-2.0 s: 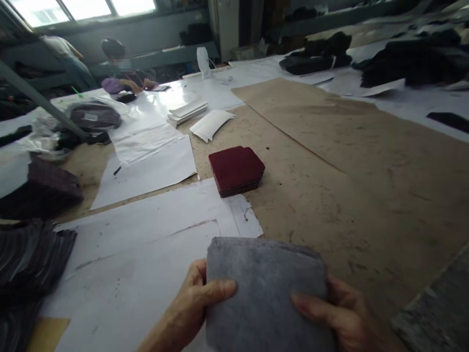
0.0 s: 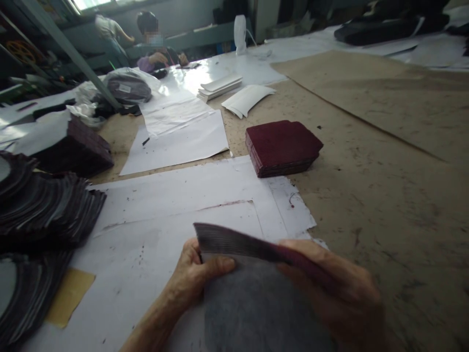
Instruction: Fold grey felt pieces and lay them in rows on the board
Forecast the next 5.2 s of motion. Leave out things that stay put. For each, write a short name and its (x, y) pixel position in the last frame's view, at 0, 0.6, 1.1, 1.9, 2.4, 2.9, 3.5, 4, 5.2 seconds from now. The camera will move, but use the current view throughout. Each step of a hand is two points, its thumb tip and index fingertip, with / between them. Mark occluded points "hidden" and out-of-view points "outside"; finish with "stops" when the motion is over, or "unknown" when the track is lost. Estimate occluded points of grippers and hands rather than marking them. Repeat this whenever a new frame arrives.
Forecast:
bundle of grey felt pieces: (260, 293) (235, 283) (242, 306) (234, 306) (227, 293) (236, 275) (234, 293) (242, 282) (229, 307)
left hand: (234, 262)/(234, 246) (212, 257)/(215, 240) (217, 276)/(218, 255) (212, 271)/(217, 254) (212, 275)/(216, 254) (208, 272)/(209, 248) (216, 265)/(194, 222) (243, 283)/(225, 234) (191, 278)/(206, 252)
right hand: (288, 267)/(281, 248) (256, 253)/(250, 232) (264, 268)/(259, 242) (259, 283)/(255, 247) (258, 288)/(254, 247) (262, 283)/(258, 248) (255, 252)/(269, 220) (249, 246)/(255, 216) (255, 277)/(253, 249)

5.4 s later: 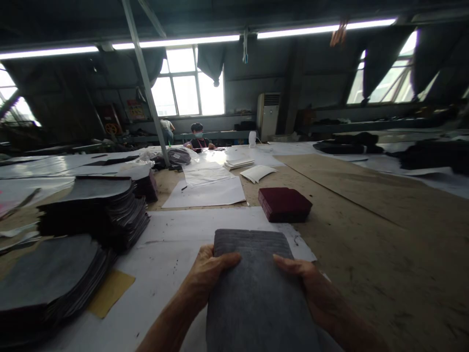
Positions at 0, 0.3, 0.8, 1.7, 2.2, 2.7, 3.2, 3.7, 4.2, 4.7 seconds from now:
bundle of grey felt pieces: (258, 291) (262, 288) (265, 285) (269, 292) (282, 301) (285, 299) (280, 296) (275, 273) (280, 305) outside
left hand: (243, 257)/(241, 258) (243, 257)/(244, 246) (244, 254)/(251, 253) (250, 262)/(255, 256) (250, 264)/(251, 247) (250, 258)/(253, 251) (253, 264)/(255, 251) (259, 263)/(257, 263) (260, 269)/(258, 260) outside/(227, 314)
right hand: (271, 258)/(265, 264) (284, 268)/(279, 254) (295, 271)/(288, 256) (300, 278)/(291, 263) (317, 283)/(298, 265) (330, 289)/(307, 267) (325, 293)/(305, 272) (298, 260)/(291, 248) (298, 271)/(296, 261) outside/(339, 334)

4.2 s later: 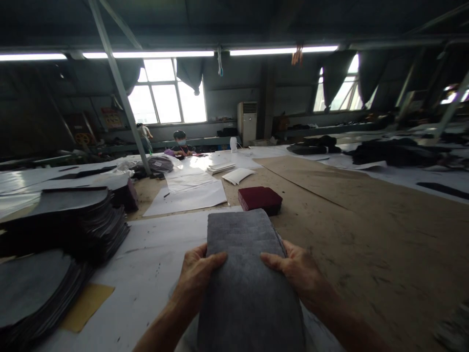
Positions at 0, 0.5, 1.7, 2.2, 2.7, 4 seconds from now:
bundle of grey felt pieces: (248, 282) outside outside outside outside outside
left hand: (231, 254)/(231, 248) (218, 347)/(204, 299) outside outside unknown
right hand: (261, 251)/(262, 244) (285, 338)/(295, 297) (282, 346)/outside (291, 347)/(285, 328) (299, 348)/(289, 321) (288, 334)/outside

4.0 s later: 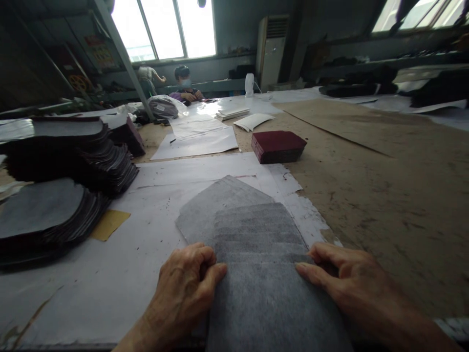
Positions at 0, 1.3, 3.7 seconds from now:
bundle of grey felt pieces: (265, 279) (265, 277) (275, 297)
left hand: (219, 261)/(206, 280) (220, 259)/(201, 270) (264, 345)/(269, 302)
right hand: (298, 260)/(316, 278) (301, 256)/(330, 273) (339, 264)/(337, 268)

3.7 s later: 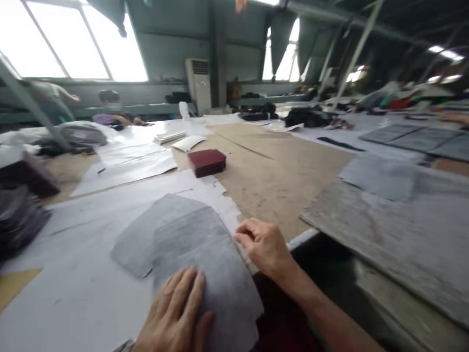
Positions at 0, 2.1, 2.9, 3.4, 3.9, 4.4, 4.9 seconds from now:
bundle of grey felt pieces: (204, 274) (203, 282) (201, 279) (198, 269) (194, 261) stops
left hand: (201, 315)/(200, 279) (163, 281)/(156, 298) (161, 286)/(153, 303) (156, 286)/(148, 268) (162, 282)/(157, 240) (161, 284)/(158, 243) (158, 279)/(154, 255)
right hand: (239, 233)/(240, 236) (226, 243)/(230, 252) (225, 245)/(231, 253) (227, 243)/(229, 234) (223, 242)/(210, 216) (225, 241)/(208, 218) (227, 243)/(225, 237)

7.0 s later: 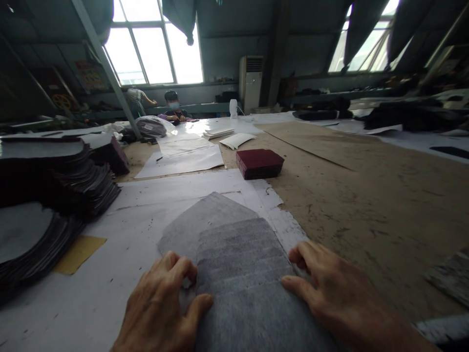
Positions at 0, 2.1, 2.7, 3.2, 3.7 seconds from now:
left hand: (203, 290)/(197, 283) (204, 291)/(188, 303) (211, 293)/(212, 243) (209, 289)/(197, 286) (208, 292)/(190, 313)
right hand: (292, 273)/(291, 266) (288, 266)/(306, 277) (283, 267)/(256, 227) (285, 272)/(272, 239) (287, 269)/(300, 274)

